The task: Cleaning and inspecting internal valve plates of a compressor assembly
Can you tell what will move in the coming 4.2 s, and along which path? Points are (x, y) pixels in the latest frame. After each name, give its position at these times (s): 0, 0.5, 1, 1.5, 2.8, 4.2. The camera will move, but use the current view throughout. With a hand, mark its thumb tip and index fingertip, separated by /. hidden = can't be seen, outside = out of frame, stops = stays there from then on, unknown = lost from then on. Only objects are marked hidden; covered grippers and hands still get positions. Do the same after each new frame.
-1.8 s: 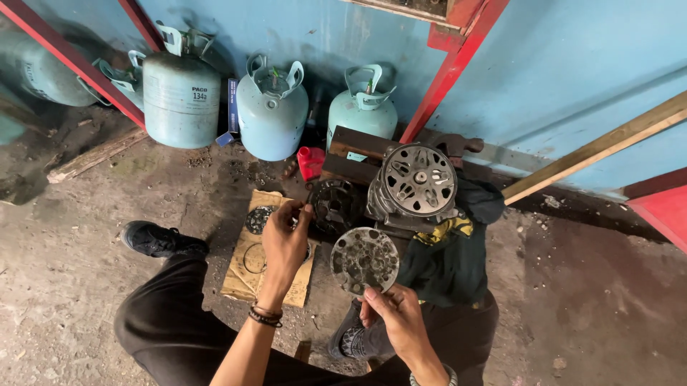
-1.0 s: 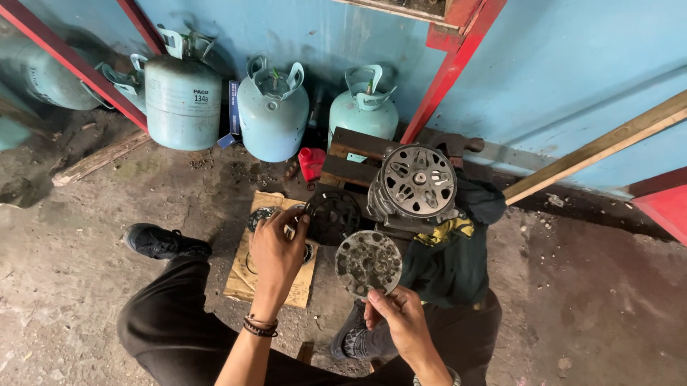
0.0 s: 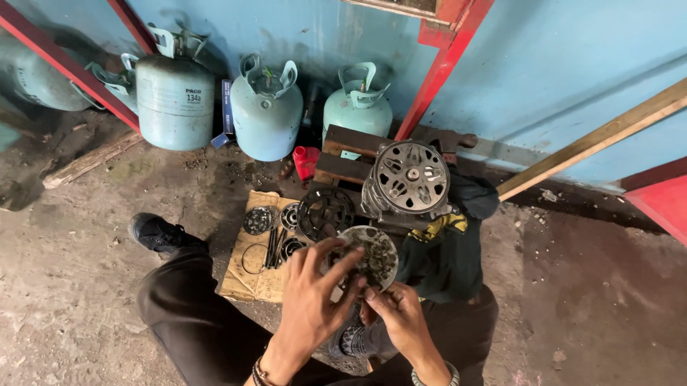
round silver perforated valve plate: (364, 259) (364, 265) (363, 273) (363, 278) (369, 280) (357, 261)
dark cloth with yellow print: (445, 247) (445, 247) (445, 247) (445, 247) (445, 247) (454, 233)
left hand: (363, 279)/(362, 248) (372, 276)/(365, 241) (374, 279)/(371, 256) (374, 284)/(366, 252) (325, 165)/(325, 153) (322, 254)/(381, 228)
right hand: (367, 293)/(362, 299) (365, 302)/(360, 311) (366, 307)/(365, 319) (367, 311)/(367, 324) (375, 311)/(374, 325) (493, 195)/(511, 188)

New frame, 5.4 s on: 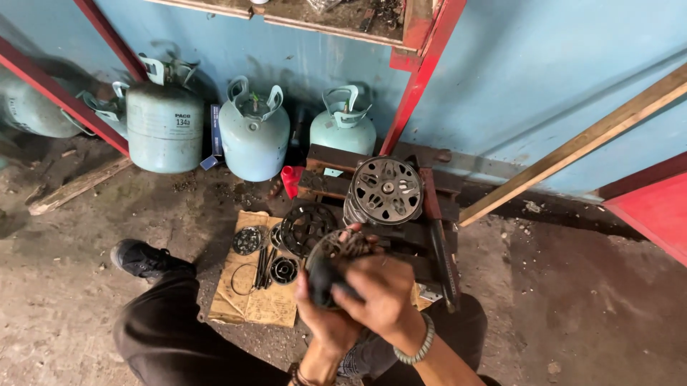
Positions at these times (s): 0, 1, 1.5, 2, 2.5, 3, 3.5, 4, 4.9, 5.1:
round silver perforated valve plate: (339, 266) (323, 267) (323, 267) (324, 258) (334, 261) (329, 250) (322, 263) (311, 253) (314, 259) (307, 261)
dark cloth with yellow print: (327, 281) (341, 243) (350, 247) (325, 291) (325, 292) (320, 259) (356, 244) (309, 288) (324, 297) (336, 278)
left hand: (305, 273)/(352, 253) (295, 269)/(324, 215) (291, 273)/(328, 217) (283, 259)/(332, 221) (295, 259)/(348, 222) (292, 257)/(337, 218) (287, 259)/(333, 215) (275, 261)/(321, 210) (275, 262)/(322, 218) (266, 260)/(317, 214)
right hand: (333, 274)/(340, 274) (338, 253)/(340, 237) (345, 243)/(350, 224) (325, 295)/(321, 284) (325, 296)/(324, 286) (317, 255)/(322, 257) (348, 241)/(362, 248) (302, 293)/(315, 291) (320, 299)/(321, 288) (329, 279)/(339, 273)

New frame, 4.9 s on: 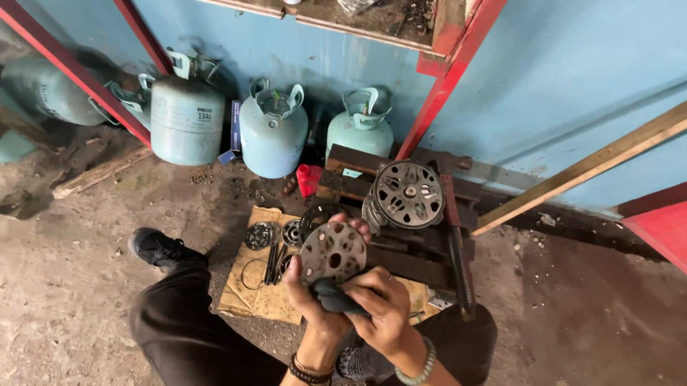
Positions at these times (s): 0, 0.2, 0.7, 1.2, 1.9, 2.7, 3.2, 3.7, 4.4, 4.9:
round silver perforated valve plate: (333, 258) (327, 260) (328, 260) (337, 243) (326, 257) (321, 257) (331, 261) (321, 260) (336, 246) (338, 252)
dark cloth with yellow print: (337, 297) (349, 279) (339, 296) (373, 287) (377, 270) (328, 288) (358, 255) (351, 287) (330, 281) (332, 278)
left hand: (295, 260)/(342, 219) (288, 257)/(337, 214) (292, 263)/(338, 217) (290, 247)/(319, 219) (279, 257)/(329, 210) (283, 258)/(335, 209) (296, 257)/(340, 213) (284, 258)/(331, 212) (309, 254)/(350, 216) (312, 263)/(348, 258)
right hand: (335, 299)/(338, 288) (345, 280)/(355, 274) (331, 301)/(331, 283) (367, 265)/(377, 276) (368, 249)/(367, 249) (319, 299)/(318, 288) (346, 244)/(356, 235) (339, 275)/(344, 269) (325, 257)/(328, 249) (314, 270)/(317, 262)

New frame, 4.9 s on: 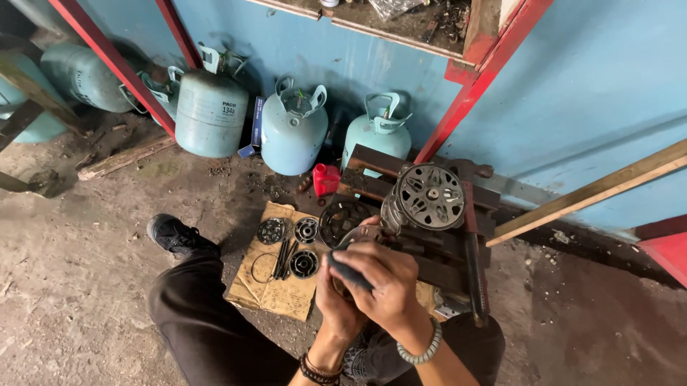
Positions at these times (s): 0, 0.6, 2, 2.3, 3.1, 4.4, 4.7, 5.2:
round silver perforated valve plate: (354, 247) (343, 254) (345, 266) (342, 255) (347, 256) (357, 276) (380, 260) (398, 254)
dark cloth with yellow print: (349, 270) (349, 295) (364, 259) (362, 296) (420, 280) (389, 317) stops
left hand: (328, 255)/(364, 253) (306, 250)/(354, 214) (314, 264)/(356, 220) (302, 250)/(349, 208) (302, 250)/(346, 209) (311, 276)/(358, 232) (326, 292)/(361, 250) (375, 307)/(381, 320)
right hand: (332, 262)/(336, 254) (339, 290)/(338, 283) (345, 245)/(351, 235) (350, 293)/(352, 281) (440, 260)/(432, 241) (370, 296)/(364, 284) (394, 283)/(396, 298) (399, 285)/(390, 268)

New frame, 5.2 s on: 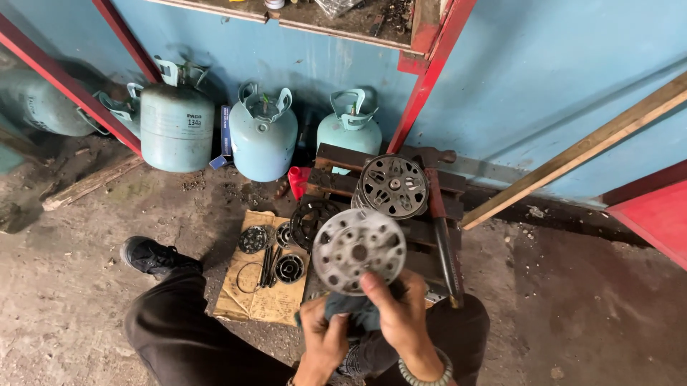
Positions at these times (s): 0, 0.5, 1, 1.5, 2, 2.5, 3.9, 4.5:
round silver perforated valve plate: (359, 252) (508, 220) (590, 154) (479, 155) (464, 155) (450, 163) (396, 226) (389, 227)
dark cloth with yellow print: (356, 310) (442, 292) (472, 239) (431, 241) (435, 243) (425, 243) (434, 228) (434, 228)
left hand: (348, 305)/(356, 317) (414, 314)/(418, 307) (472, 280)/(440, 236) (460, 262)/(455, 225) (458, 265)/(448, 226) (434, 283)/(436, 246) (361, 239)/(367, 226) (357, 242)/(358, 228)
right hand: (361, 283)/(353, 267) (511, 258)/(494, 223) (582, 197)/(558, 176) (475, 172)/(475, 170) (469, 166)/(470, 157) (460, 170)/(464, 179) (421, 234)/(418, 207) (423, 245)/(420, 214)

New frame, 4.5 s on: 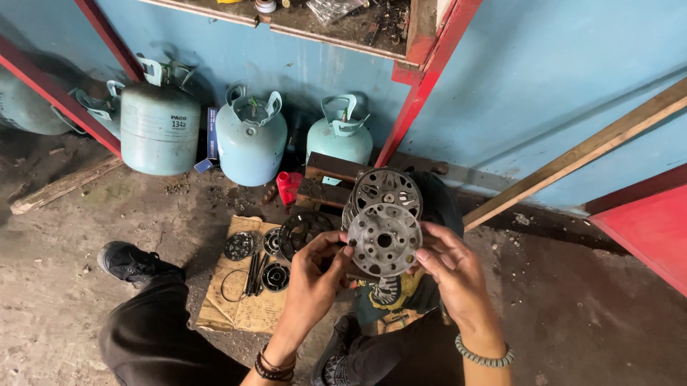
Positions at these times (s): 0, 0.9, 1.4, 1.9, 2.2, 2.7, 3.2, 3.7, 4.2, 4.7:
round silver perforated valve plate: (384, 239) (383, 237) (375, 267) (375, 276) (376, 259) (377, 254) (375, 258) (381, 249) (391, 228) (364, 277)
left hand: (352, 254)/(353, 239) (358, 263)/(355, 250) (351, 291)/(349, 284) (354, 302)/(352, 294) (355, 287)/(352, 275) (359, 289)/(358, 278) (344, 254)/(349, 242) (362, 265)/(360, 243) (378, 226)/(378, 228) (338, 276)/(341, 286)
right hand: (419, 257)/(416, 226) (397, 271)/(411, 220) (384, 304)/(382, 272) (383, 313)/(386, 275) (394, 297)/(390, 259) (394, 291)/(396, 258) (394, 293)/(396, 260) (396, 287)/(399, 253) (405, 262)/(421, 237) (384, 301)/(390, 296)

